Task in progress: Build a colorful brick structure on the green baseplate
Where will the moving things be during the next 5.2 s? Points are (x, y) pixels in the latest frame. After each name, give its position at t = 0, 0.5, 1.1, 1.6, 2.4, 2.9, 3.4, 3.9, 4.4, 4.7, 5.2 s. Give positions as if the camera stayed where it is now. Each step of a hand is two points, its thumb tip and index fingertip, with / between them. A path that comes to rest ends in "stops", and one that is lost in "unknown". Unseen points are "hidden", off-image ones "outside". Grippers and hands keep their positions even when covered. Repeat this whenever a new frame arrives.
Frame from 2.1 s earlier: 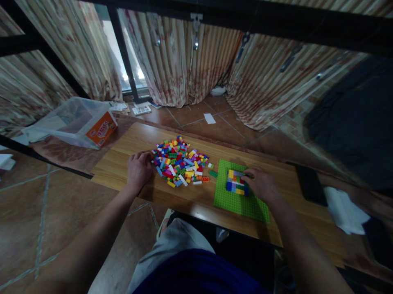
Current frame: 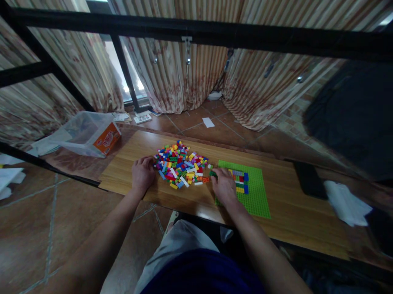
dark green brick: (212, 173) (224, 182) (250, 183) (247, 182) stops
orange brick: (206, 179) (206, 179) (206, 179) (206, 179) (206, 179) (206, 179) (206, 179) (206, 180) (213, 181) (227, 187) (243, 197)
right hand: (214, 176)/(211, 171) (224, 184)/(223, 179) (250, 184)/(252, 183) (245, 180)/(248, 180) (248, 179)/(249, 183) (248, 180)/(247, 183) (259, 184)/(255, 183) (209, 183)/(204, 177) (212, 184)/(210, 181) (226, 191)/(223, 187) (248, 196)/(244, 192)

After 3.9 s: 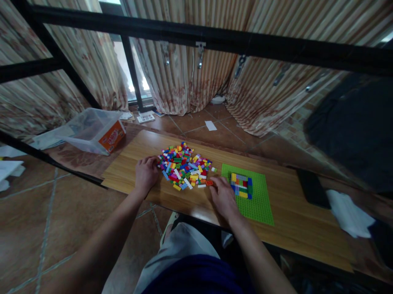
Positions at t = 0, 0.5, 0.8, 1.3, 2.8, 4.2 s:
orange brick: (209, 183) (217, 185) (231, 192) (247, 203) (246, 181) (245, 181)
right hand: (212, 186)/(208, 180) (216, 187)/(214, 184) (231, 195)/(227, 191) (253, 201)/(248, 198) (247, 183)/(244, 180) (246, 181)/(247, 177)

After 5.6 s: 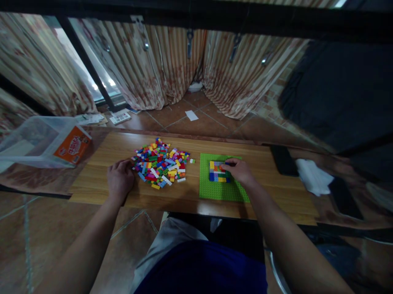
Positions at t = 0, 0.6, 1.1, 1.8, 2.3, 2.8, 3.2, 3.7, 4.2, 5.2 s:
dark green brick: hidden hidden hidden hidden hidden hidden (154, 159) (167, 163) (174, 195) (183, 195)
right hand: (221, 165)/(225, 163) (234, 166)/(232, 166) (187, 182)/(183, 180) (180, 171)/(180, 171) (177, 158)/(174, 154) (180, 162)/(172, 161) (153, 160)/(150, 158) (170, 163)/(171, 161) (177, 182)/(176, 180) (187, 197)/(182, 194)

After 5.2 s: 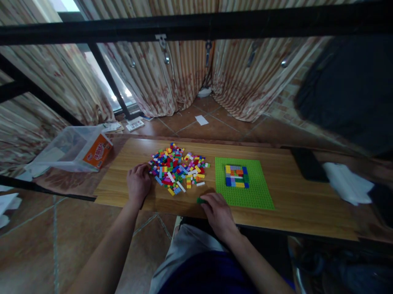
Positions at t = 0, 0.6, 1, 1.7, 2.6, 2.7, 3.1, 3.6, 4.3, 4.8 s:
dark green brick: (200, 201) (240, 178) (243, 173) (230, 177) stops
light blue brick: (177, 190) (177, 190) (177, 190) (177, 190) (177, 190) (177, 190) (177, 190) (177, 190) (207, 184) (236, 170)
right hand: (204, 203)/(199, 200) (241, 180)/(241, 178) (242, 174)/(239, 170) (230, 179)/(232, 177) (230, 181)/(229, 177) (229, 182)/(229, 177) (220, 188)/(217, 182) (178, 193)/(173, 191) (209, 185)/(204, 182) (236, 171)/(232, 171)

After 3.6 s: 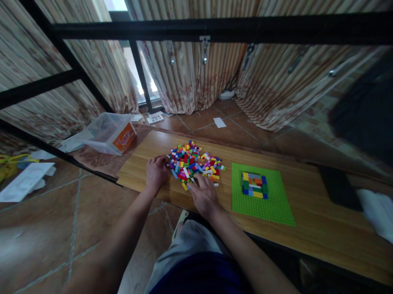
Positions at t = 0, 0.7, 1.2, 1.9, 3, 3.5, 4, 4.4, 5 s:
light blue brick: (191, 185) (221, 185) (253, 177) (252, 178) (252, 180) (252, 182) (252, 180) stops
left hand: (164, 163)/(167, 159) (164, 163)/(167, 159) (164, 163)/(167, 159) (164, 163)/(167, 159) (164, 163)/(167, 159) (164, 163)/(167, 159) (164, 163)/(167, 159) (163, 163)/(166, 159) (238, 172)/(243, 160)
right hand: (191, 188)/(187, 186) (224, 187)/(220, 183) (254, 178)/(248, 177) (253, 179)/(247, 177) (255, 181)/(248, 178) (256, 183)/(249, 182) (254, 182)/(247, 179) (254, 181)/(248, 178) (254, 181)/(252, 173)

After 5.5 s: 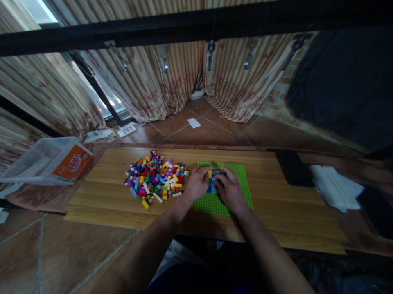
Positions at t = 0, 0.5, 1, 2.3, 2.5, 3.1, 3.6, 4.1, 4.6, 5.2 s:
left hand: (207, 174)/(215, 170) (207, 175)/(215, 172) (207, 176)/(216, 172) (212, 183)/(216, 179) (212, 181)/(215, 177) (213, 178)/(216, 177) (213, 178)/(215, 178) stops
right hand: (215, 182)/(213, 179) (216, 182)/(213, 179) (215, 182)/(212, 179) (218, 182)/(217, 184) (222, 181)/(219, 182) (225, 175)/(223, 176) (220, 173)/(223, 175) (219, 172)/(221, 174) (217, 172)/(220, 175) (222, 172)/(222, 170)

